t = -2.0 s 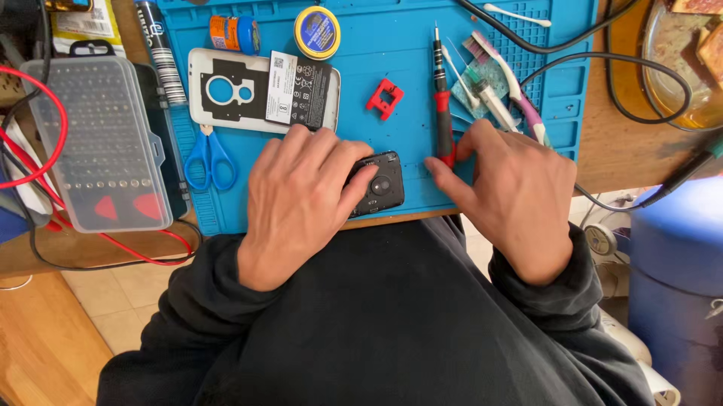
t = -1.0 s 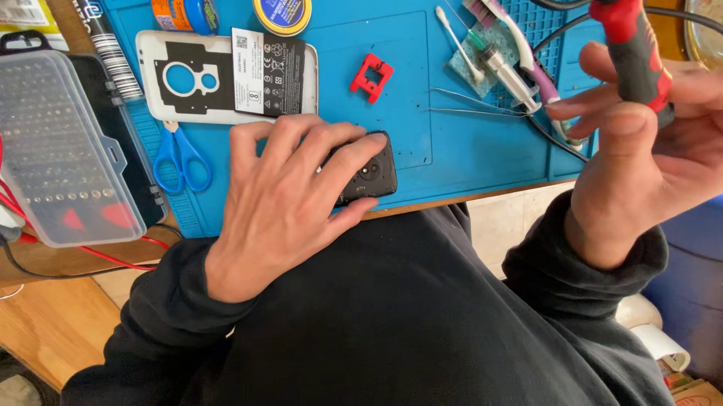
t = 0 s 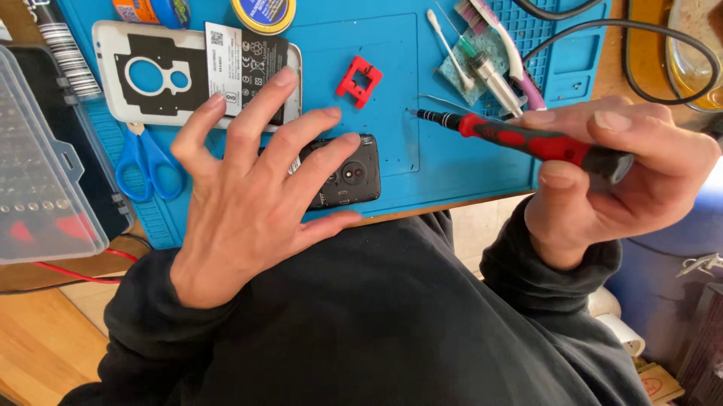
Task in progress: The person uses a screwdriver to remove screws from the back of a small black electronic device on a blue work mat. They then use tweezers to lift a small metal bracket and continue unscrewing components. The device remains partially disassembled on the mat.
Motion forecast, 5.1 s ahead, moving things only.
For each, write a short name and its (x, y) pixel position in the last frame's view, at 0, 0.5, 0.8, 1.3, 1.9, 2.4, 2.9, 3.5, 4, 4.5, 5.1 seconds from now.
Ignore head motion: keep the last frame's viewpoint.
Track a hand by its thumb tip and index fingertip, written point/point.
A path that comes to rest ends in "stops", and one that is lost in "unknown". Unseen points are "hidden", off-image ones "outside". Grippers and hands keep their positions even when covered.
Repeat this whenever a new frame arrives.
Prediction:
red and black screwdriver: (525, 140) (544, 154) (542, 158) (559, 166) (572, 285) (576, 284) (571, 288) (572, 288) (567, 286) (567, 285) (554, 281)
left hand: (364, 210)/(348, 140) (389, 208)/(365, 168) (381, 189)/(371, 182) (331, 209)/(335, 219) (337, 218)/(347, 214) (375, 261)/(358, 241) (375, 255)/(359, 235) (377, 251)/(359, 234) (372, 246)/(354, 231) (373, 247)/(356, 232) (370, 232)/(354, 228)
right hand: (559, 165)/(614, 125) (675, 143)/(647, 110) (660, 153)/(635, 114) (683, 165)/(664, 125) (691, 359)/outside (715, 358)/(713, 275) (713, 360)/(695, 276) (719, 363)/(631, 265) (711, 361)/(702, 286) (713, 360)/(656, 271) (686, 370)/(691, 280)

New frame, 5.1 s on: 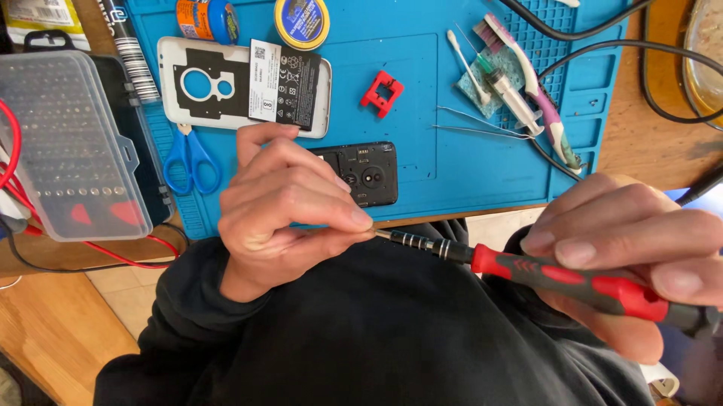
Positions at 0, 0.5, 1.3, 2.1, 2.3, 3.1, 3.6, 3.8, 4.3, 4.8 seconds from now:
red and black screwdriver: (537, 273) (500, 242) (613, 169) (508, 158) (503, 151) (491, 152) (478, 158) (483, 168) (460, 145) (447, 156)
black phone: (348, 175) (348, 175) (338, 176) stops
left hand: (373, 226)/(360, 222) (343, 236)/(330, 226) (380, 191)/(378, 185) (381, 182)/(388, 185) (376, 182)/(387, 181) (375, 177)/(383, 177) (376, 177)/(384, 178) (378, 179)/(383, 180) (377, 180)/(388, 183) (379, 179)/(389, 186)
right hand: (666, 367)/(667, 278) (561, 271)/(580, 219) (646, 226)/(682, 175) (507, 185)/(519, 117) (511, 192)/(515, 121) (510, 179)/(491, 119) (509, 176)/(485, 130) (476, 192)/(487, 142) (458, 162)/(549, 149) (458, 188)/(525, 176)

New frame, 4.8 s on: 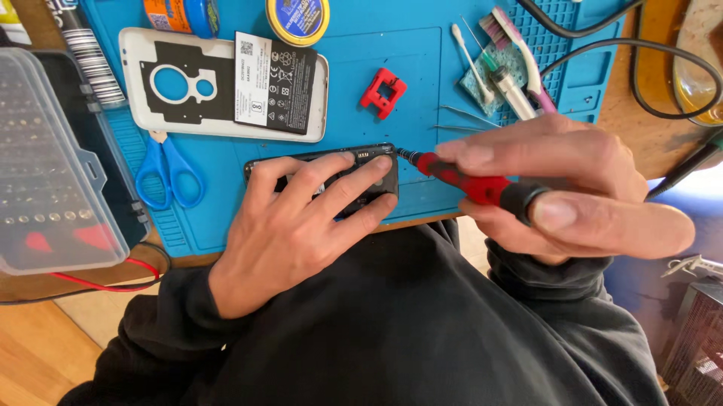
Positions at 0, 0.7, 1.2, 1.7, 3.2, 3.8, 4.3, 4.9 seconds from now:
red and black screwdriver: (465, 179) (462, 172) (471, 174) (462, 174) (471, 156) (471, 176) (448, 195) (456, 192)
black phone: (323, 183) (332, 179) (338, 181) (331, 182) (329, 189) (335, 178) (331, 180) (340, 179)
left hand: (378, 191)/(389, 197) (360, 219)/(374, 212) (367, 203)/(380, 200) (361, 207)/(376, 205) (360, 213)/(373, 211) (369, 200)/(375, 201) (362, 196)/(375, 196) (369, 210)/(360, 139)
right hand: (470, 207)/(561, 212) (471, 202)/(541, 197) (499, 206)/(547, 203) (481, 215)/(557, 189) (503, 183)/(595, 159) (466, 202)/(577, 209) (454, 237)/(537, 239) (445, 215)/(559, 238)

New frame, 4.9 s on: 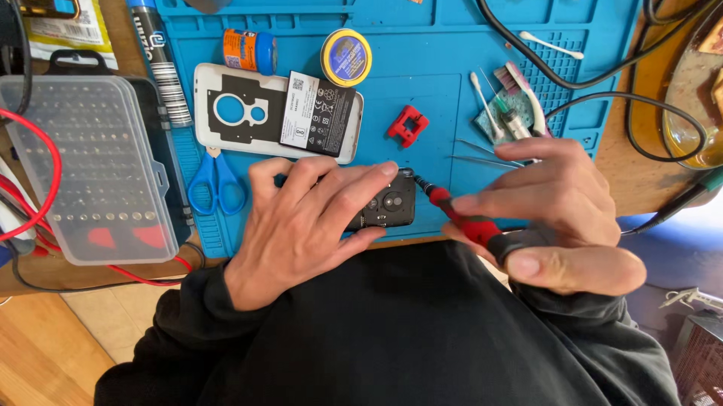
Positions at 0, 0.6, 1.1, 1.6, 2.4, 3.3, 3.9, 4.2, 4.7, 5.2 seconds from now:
red and black screwdriver: (463, 217) (473, 214) (467, 217) (462, 209) (462, 209) (477, 196) (469, 203) (467, 205) (478, 207) (467, 210)
right hand: (454, 233)/(540, 256) (451, 218)/(537, 250) (495, 242)/(528, 261) (472, 232)/(523, 242) (457, 234)/(521, 242) (460, 226)/(542, 220) (465, 227)/(525, 225) (473, 229)/(533, 237) (453, 215)/(536, 234) (479, 222)/(521, 246)

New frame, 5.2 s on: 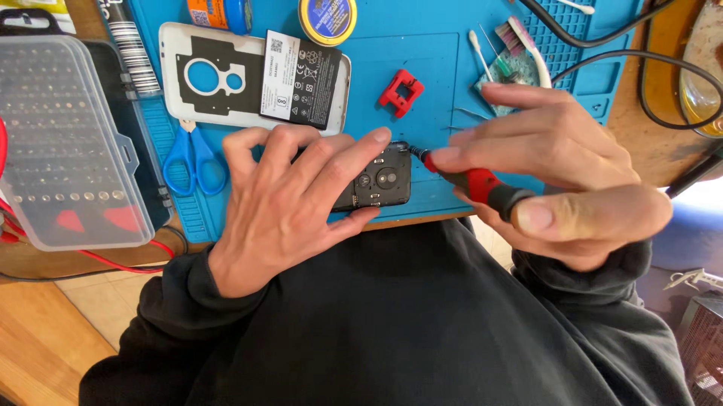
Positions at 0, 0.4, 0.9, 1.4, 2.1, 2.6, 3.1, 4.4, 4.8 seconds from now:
red and black screwdriver: (465, 177) (465, 185) (468, 181) (477, 173) (485, 170) (579, 162) (409, 222) (295, 171) (316, 170)
metal tweezers: (469, 121) (469, 121) (469, 121) (469, 121) (469, 121) (469, 121) (469, 121) (495, 144) (463, 135)
left hand: (382, 203)/(379, 133) (382, 204)/(379, 132) (382, 206)/(381, 133) (381, 205)/(382, 136) (380, 207)/(380, 141) (374, 205)/(378, 150) (407, 249)/(424, 195) (308, 178)/(304, 133) (323, 170)/(329, 136)
right hand: (479, 193)/(528, 212) (459, 199)/(526, 220) (488, 210)/(516, 210) (489, 205)/(538, 195) (447, 188)/(569, 180) (577, 169)/(717, 160) (424, 240)/(466, 239) (495, 156)/(482, 130) (465, 139)/(472, 130)

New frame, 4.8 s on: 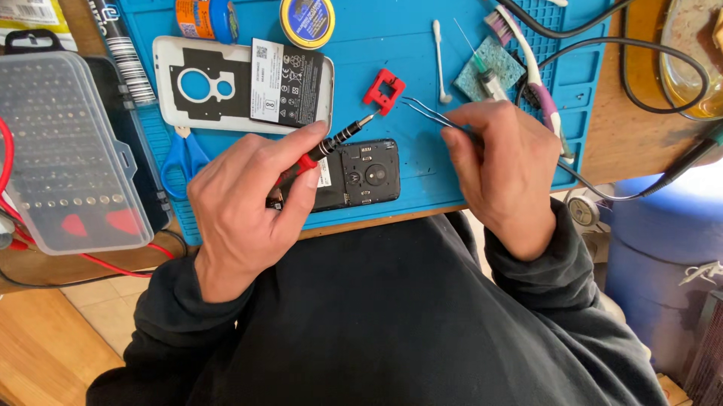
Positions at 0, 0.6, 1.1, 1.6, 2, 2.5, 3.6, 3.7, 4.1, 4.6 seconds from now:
red and black screwdriver: (307, 161) (307, 163) (308, 164) (308, 163) (306, 161) (325, 180) stops
metal tweezers: (443, 118) (430, 120) (425, 121) (425, 118) (430, 119) (441, 131) stops
left hand: (314, 161)/(319, 128) (313, 160)/(320, 133) (313, 162)/(320, 135) (314, 160)/(321, 133) (311, 159)/(316, 130) (326, 173)/(331, 150) (336, 176)/(336, 152) stops
right hand: (452, 128)/(458, 119) (434, 123)/(441, 115) (431, 124)/(440, 118) (436, 122)/(445, 122) (446, 121)/(457, 130) (454, 137)/(459, 155) (458, 140)/(459, 153) stops

